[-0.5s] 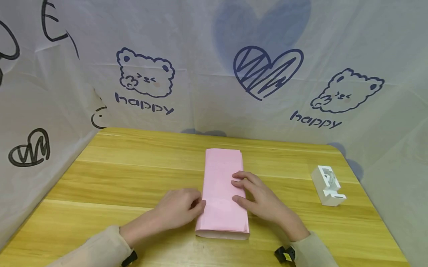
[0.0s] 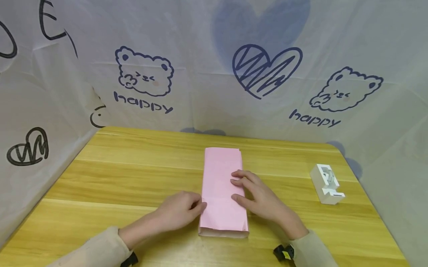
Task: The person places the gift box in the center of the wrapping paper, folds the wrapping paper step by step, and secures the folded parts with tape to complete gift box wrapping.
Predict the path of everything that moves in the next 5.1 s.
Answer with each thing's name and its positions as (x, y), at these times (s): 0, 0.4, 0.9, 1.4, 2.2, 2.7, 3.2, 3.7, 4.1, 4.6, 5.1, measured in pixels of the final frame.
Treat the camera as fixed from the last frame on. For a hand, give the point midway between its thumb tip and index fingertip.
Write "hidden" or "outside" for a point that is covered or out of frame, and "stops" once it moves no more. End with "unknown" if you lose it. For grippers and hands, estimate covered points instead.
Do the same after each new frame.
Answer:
left hand: (201, 206) (200, 211) (201, 219) (199, 224) (201, 160) (205, 157) (205, 154) (205, 152) (206, 151) (223, 176) (226, 180)

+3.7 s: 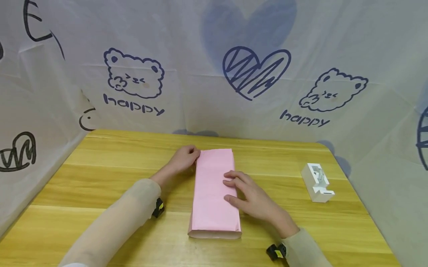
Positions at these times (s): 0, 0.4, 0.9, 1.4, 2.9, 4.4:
left hand: (198, 153) (198, 153) (216, 177) (219, 182) unknown
right hand: (222, 187) (222, 187) (222, 187) (223, 185) (320, 186) (320, 189)

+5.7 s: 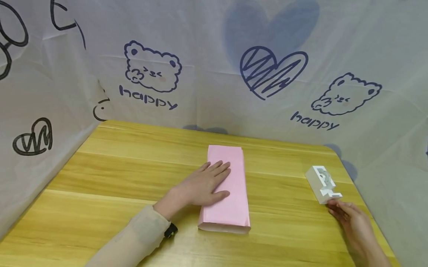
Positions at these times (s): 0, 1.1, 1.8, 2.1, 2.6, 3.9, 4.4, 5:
piece of clear tape: (332, 200) (330, 203) (277, 184) (258, 177) (245, 176) stops
right hand: (329, 199) (320, 201) (273, 183) (255, 177) (243, 174) stops

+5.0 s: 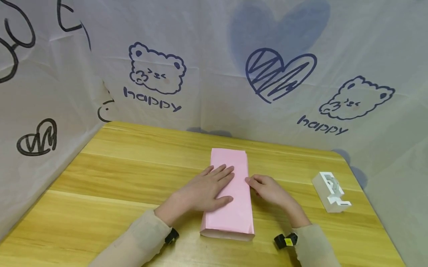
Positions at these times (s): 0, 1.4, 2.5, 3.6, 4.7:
left hand: (231, 182) (224, 183) (220, 183) (217, 182) (203, 197)
right hand: (246, 181) (236, 189) (236, 185) (234, 185) (232, 184)

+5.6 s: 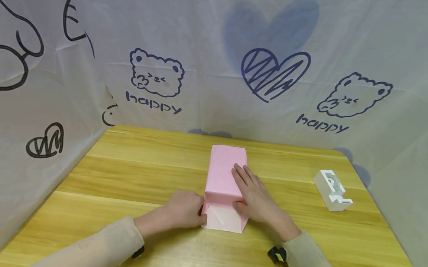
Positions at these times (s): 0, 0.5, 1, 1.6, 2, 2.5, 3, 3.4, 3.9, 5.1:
left hand: (200, 210) (202, 212) (202, 209) (198, 212) (203, 208) (208, 205) (227, 181) stops

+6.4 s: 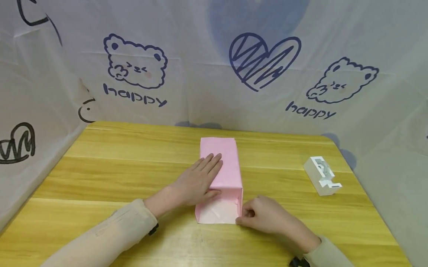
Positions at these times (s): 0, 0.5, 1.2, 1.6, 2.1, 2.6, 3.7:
right hand: (239, 217) (232, 211) (236, 203) (240, 194) (236, 195) (232, 191) (233, 187)

